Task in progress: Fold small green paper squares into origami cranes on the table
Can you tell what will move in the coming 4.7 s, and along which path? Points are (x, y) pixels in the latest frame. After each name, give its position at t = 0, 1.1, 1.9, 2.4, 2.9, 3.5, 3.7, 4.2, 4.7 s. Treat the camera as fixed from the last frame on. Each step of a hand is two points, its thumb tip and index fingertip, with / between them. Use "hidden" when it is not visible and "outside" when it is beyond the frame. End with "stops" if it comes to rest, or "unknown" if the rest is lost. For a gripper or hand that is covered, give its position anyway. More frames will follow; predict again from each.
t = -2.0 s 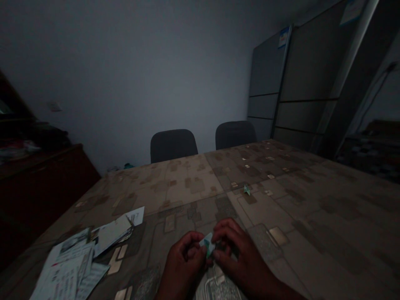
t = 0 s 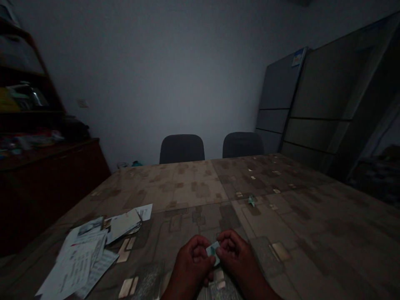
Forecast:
partly folded green origami paper: (214, 252) (214, 252) (217, 250) (215, 253) (219, 254) (218, 257) stops
left hand: (220, 254)/(210, 251) (220, 253)/(209, 263) (215, 247)/(215, 244) (216, 251)/(215, 244) (218, 254)/(214, 254) (219, 259)/(213, 258) stops
right hand: (216, 251)/(218, 243) (216, 246)/(219, 245) (220, 241)/(220, 240) (219, 254)/(219, 252) (221, 250)/(222, 250) (220, 251)/(221, 253) stops

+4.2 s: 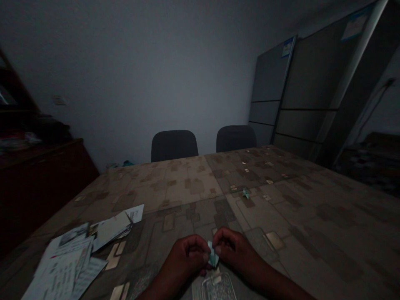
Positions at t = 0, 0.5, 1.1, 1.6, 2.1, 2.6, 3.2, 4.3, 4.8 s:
partly folded green origami paper: (212, 255) (212, 255) (211, 250) (210, 249) (210, 247) (210, 251) (210, 247) stops
left hand: (213, 255)/(207, 255) (213, 253)/(207, 254) (210, 245)/(206, 249) (208, 245)/(206, 243) (208, 243)/(207, 240) (210, 248)/(207, 243) (211, 250)/(204, 240) (207, 249)/(205, 255) (206, 248)/(206, 254)
right hand: (215, 250)/(215, 251) (214, 249)/(216, 250) (213, 248)/(215, 246) (213, 247)/(215, 249) (215, 244)/(215, 248) (214, 248)/(216, 247) (214, 251)/(214, 238) (214, 246)/(214, 245) (214, 245)/(215, 245)

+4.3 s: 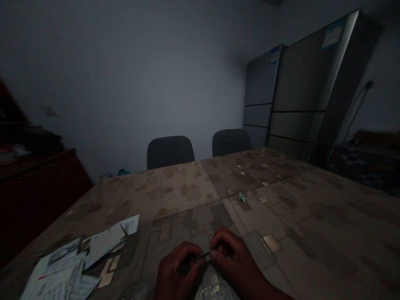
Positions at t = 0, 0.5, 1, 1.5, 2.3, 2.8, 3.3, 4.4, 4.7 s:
left hand: (204, 257)/(203, 264) (204, 257)/(203, 262) (203, 254)/(200, 254) (203, 254)/(201, 260) (199, 252)/(199, 261) (199, 251)/(199, 260) (206, 252)/(200, 261) (206, 254)/(201, 260) (208, 257)/(204, 253)
right hand: (211, 254)/(212, 253) (211, 252)/(212, 253) (210, 250)/(208, 248) (210, 250)/(209, 253) (217, 249)/(209, 250) (218, 245)/(211, 247) (215, 248)/(211, 242) (210, 253)/(211, 253) (211, 252)/(211, 253)

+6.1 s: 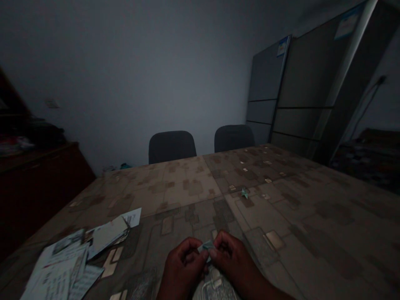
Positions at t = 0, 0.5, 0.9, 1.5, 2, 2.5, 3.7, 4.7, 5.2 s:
left hand: (211, 250)/(205, 253) (211, 250)/(205, 255) (212, 250)/(203, 259) (206, 243)/(201, 249) (207, 244)/(198, 239) (207, 250)/(202, 238) (212, 256)/(203, 238) (209, 248)/(206, 247) (206, 242)/(202, 254)
right hand: (210, 250)/(218, 256) (210, 247)/(215, 254) (211, 250)/(214, 255) (212, 246)/(213, 246) (213, 254)/(210, 251) (211, 258)/(208, 256) (212, 258)/(214, 244) (210, 251)/(214, 238) (211, 251)/(211, 242)

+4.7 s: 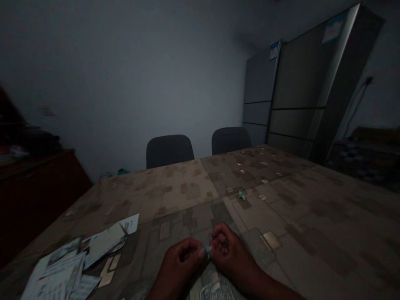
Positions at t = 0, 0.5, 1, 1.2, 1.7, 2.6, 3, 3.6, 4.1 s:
partly folded green origami paper: (208, 252) (203, 253) (204, 247) (207, 244) (205, 244) (216, 254) (217, 256) (218, 255) (217, 252)
left hand: (207, 252)/(203, 252) (204, 246)/(200, 258) (206, 250)/(201, 255) (209, 251)/(201, 243) (202, 252)/(203, 255) (207, 262)/(215, 263) (210, 266)/(217, 259) (214, 264)/(215, 268) (214, 255)/(213, 262)
right hand: (208, 254)/(212, 242) (208, 255)/(209, 246) (212, 253)/(213, 250) (216, 248)/(212, 247) (217, 246)/(211, 244) (218, 252)/(210, 250) (220, 249)/(214, 252) (230, 259)/(218, 259) (227, 260)/(220, 260)

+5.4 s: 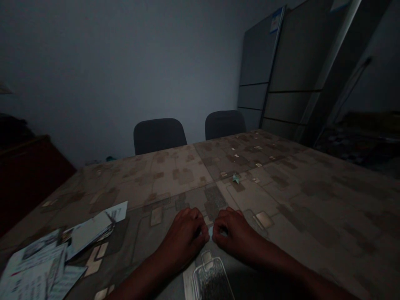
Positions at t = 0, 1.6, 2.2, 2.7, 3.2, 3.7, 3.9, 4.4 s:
partly folded green origami paper: (211, 232) (211, 232) (205, 236) (203, 242) (204, 257) (202, 252) (203, 254) (203, 260)
left hand: (206, 233)/(206, 238) (197, 235)/(199, 233) (201, 238)/(197, 244) (203, 236)/(197, 242) (205, 246)/(197, 248) (195, 254)/(200, 253) (196, 261)/(201, 264) (191, 283)/(205, 270)
right hand: (217, 234)/(215, 239) (217, 239)/(209, 229) (204, 243)/(209, 236) (202, 236)/(210, 239) (208, 254)/(202, 255) (205, 269)/(207, 264) (206, 271)/(207, 266) (207, 268)/(209, 269)

